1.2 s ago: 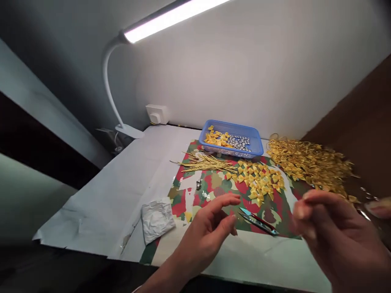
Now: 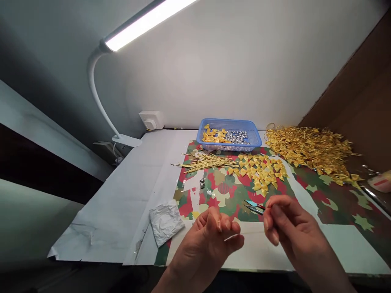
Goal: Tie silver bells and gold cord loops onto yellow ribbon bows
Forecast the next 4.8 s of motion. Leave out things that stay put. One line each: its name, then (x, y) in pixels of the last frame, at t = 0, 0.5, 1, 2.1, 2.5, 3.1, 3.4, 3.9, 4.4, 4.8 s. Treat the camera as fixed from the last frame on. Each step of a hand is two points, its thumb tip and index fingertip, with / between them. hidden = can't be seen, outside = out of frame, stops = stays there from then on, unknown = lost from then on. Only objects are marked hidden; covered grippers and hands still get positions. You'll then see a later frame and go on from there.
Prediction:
needle with yellow thread: (258, 208) (256, 234) (248, 229) hidden hidden (270, 210) (263, 213) (264, 212) (260, 229) (253, 235)
left hand: (217, 217)/(217, 232) (245, 235)/(252, 244) (243, 233)/(247, 245) unknown
right hand: (274, 206)/(268, 209) (273, 206)/(267, 209) (264, 198)/(258, 207) unknown

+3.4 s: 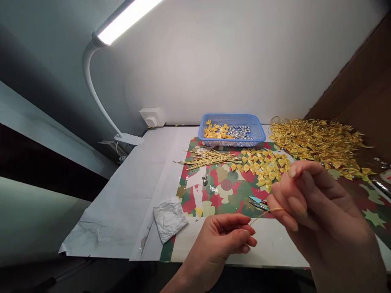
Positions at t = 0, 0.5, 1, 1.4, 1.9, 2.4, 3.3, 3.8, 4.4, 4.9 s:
needle with yellow thread: (268, 212) (268, 210) (264, 227) (258, 233) (259, 230) (267, 233) (270, 224) (310, 234) hidden hidden
red and teal thread snips: (260, 204) (260, 204) (260, 204) (260, 204) (260, 204) (260, 204) (269, 203) (308, 200) (311, 201) (314, 202)
yellow ribbon bow: hidden hidden hidden hidden hidden hidden (265, 184) (265, 184) (262, 181) (246, 218)
left hand: (255, 231)/(252, 222) (249, 220)/(244, 232) (239, 220)/(240, 227) (251, 246)/(261, 255) (237, 229)/(226, 233) (239, 239)/(222, 235) (238, 208)/(240, 214) (245, 214)/(244, 221) (237, 217)/(239, 225) (248, 214)/(251, 207)
right hand: (300, 171)/(293, 178) (304, 176)/(298, 177) (277, 206)/(266, 212) (272, 203)/(261, 209) (273, 203)/(263, 209) (283, 213)/(272, 216) (279, 209)/(277, 210) (314, 208)/(320, 212) (267, 183)/(268, 188) (251, 214)/(249, 219)

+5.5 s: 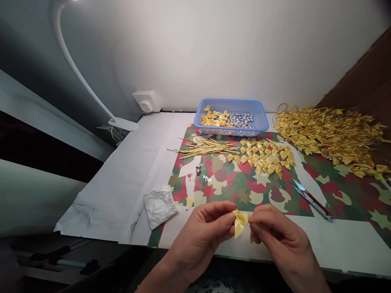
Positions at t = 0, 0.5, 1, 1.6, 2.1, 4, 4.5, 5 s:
needle with yellow thread: hidden (235, 216) hidden hidden hidden hidden (240, 229) (236, 221)
yellow ribbon bow: (239, 221) (229, 204) (233, 210) (238, 223) (237, 224) (230, 214) (229, 208) (229, 208)
small silver bell: (198, 173) (198, 173) (198, 173) (198, 173) (198, 173) (198, 173) (200, 169) (212, 187)
left hand: (237, 215)/(235, 208) (224, 210)/(221, 204) (227, 210)/(221, 206) (233, 214)/(235, 220) (234, 215)/(234, 221) (224, 211)/(229, 215) (196, 181)/(206, 176) (210, 186)/(215, 187)
right hand: (253, 223)/(248, 230) (244, 222)/(234, 220) (247, 223)/(237, 226) (249, 220)/(242, 228) (249, 220)/(240, 227) unknown

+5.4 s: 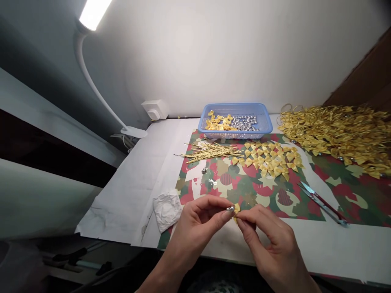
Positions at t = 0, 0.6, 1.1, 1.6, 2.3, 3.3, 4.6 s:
yellow ribbon bow: (236, 212) (236, 212) (236, 212) (236, 212) (250, 226) (245, 222) (246, 222)
small silver bell: (230, 209) (240, 219) (235, 219) (231, 219) (245, 228) hidden hidden
left hand: (233, 212)/(233, 206) (238, 221)/(245, 219) (237, 220)/(251, 225) (229, 219)/(234, 219) (239, 214)/(248, 213) (250, 227)/(244, 215) (245, 220)/(246, 220)
right hand: (243, 223)/(235, 223) (242, 217)/(239, 213) (245, 212)/(242, 220) (292, 211)/(282, 215) (288, 207)/(280, 210) (265, 235)/(253, 227) (267, 239)/(253, 232)

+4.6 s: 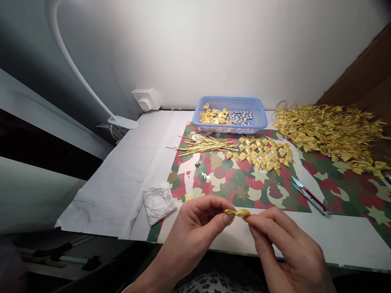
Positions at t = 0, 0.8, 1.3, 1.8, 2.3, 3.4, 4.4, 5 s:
yellow ribbon bow: (238, 213) (238, 216) (244, 215) (245, 214) (233, 214) (235, 235) (240, 227) (245, 242)
small silver bell: hidden (239, 225) (242, 223) hidden hidden (240, 233) (240, 234) (240, 240)
left hand: (236, 213)/(237, 213) (238, 213)/(237, 216) (232, 217)/(240, 221) (233, 221)/(246, 225) (224, 215)/(232, 213) (235, 227)/(226, 221) (232, 219)/(235, 221) (248, 245)/(246, 233)
right hand: (256, 231)/(243, 224) (252, 226)/(242, 226) (253, 225)/(246, 232) (249, 221)/(242, 220) (249, 211)/(239, 212) (270, 191)/(268, 189) (259, 227)/(252, 229) (287, 193)/(283, 183)

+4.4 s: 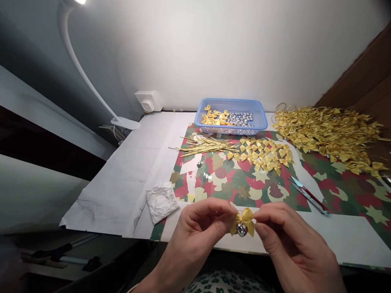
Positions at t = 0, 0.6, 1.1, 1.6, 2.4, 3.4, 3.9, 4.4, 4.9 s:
needle with yellow thread: hidden (259, 202) (260, 200) hidden hidden (240, 198) (245, 200) (246, 201) hidden
yellow ribbon bow: (243, 221) (248, 235) (253, 240) (246, 232) (233, 220) (223, 203) (223, 203) (223, 203) hidden
small silver bell: (242, 230) (242, 235) (244, 235) (238, 233) (233, 225) (218, 206) (218, 206) (218, 206) hidden
gold cord piece: hidden hidden hidden hidden hidden hidden hidden (196, 140) (253, 184)
left hand: (234, 216)/(238, 217) (250, 239)/(248, 228) (255, 240)/(252, 232) (241, 213)/(242, 214) (229, 199)/(240, 213) (219, 182)/(221, 183) (198, 142)/(195, 139) (197, 135)/(196, 136) (251, 205)/(255, 209)
right hand: (261, 223)/(254, 224) (287, 191)/(283, 181) (285, 181)/(281, 175) (252, 220)/(243, 213) (243, 210)/(243, 226) (253, 192)/(242, 188) (264, 193)/(252, 191) (265, 195)/(256, 191) (249, 190)/(237, 205)

